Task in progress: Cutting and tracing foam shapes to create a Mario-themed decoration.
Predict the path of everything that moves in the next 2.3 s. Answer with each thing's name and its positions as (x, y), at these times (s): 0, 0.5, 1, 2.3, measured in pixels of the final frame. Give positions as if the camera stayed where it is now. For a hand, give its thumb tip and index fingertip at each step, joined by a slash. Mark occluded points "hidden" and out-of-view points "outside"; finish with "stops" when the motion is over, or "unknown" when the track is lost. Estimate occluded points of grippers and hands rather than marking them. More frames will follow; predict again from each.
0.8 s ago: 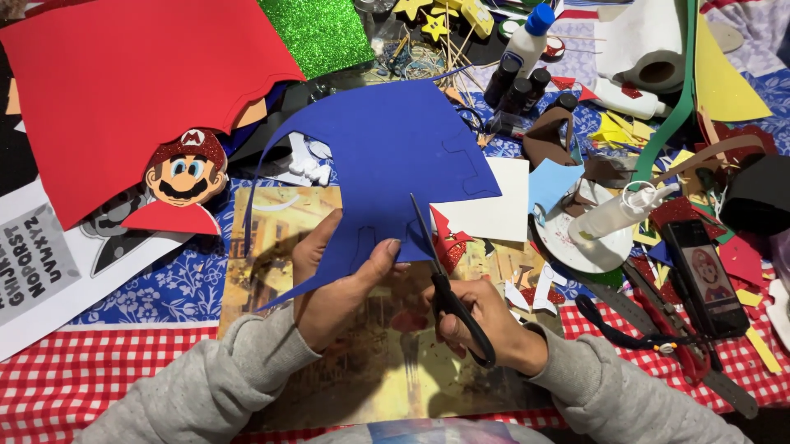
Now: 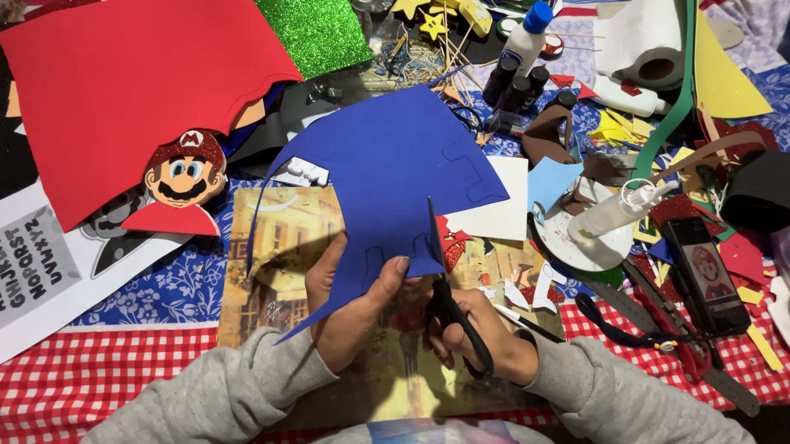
blue foam sheet: (395, 179) (399, 172) (404, 168) (421, 195)
right hand: (456, 334)/(441, 334) (449, 334)/(418, 317) (449, 332)/(408, 300) (468, 328)/(436, 321)

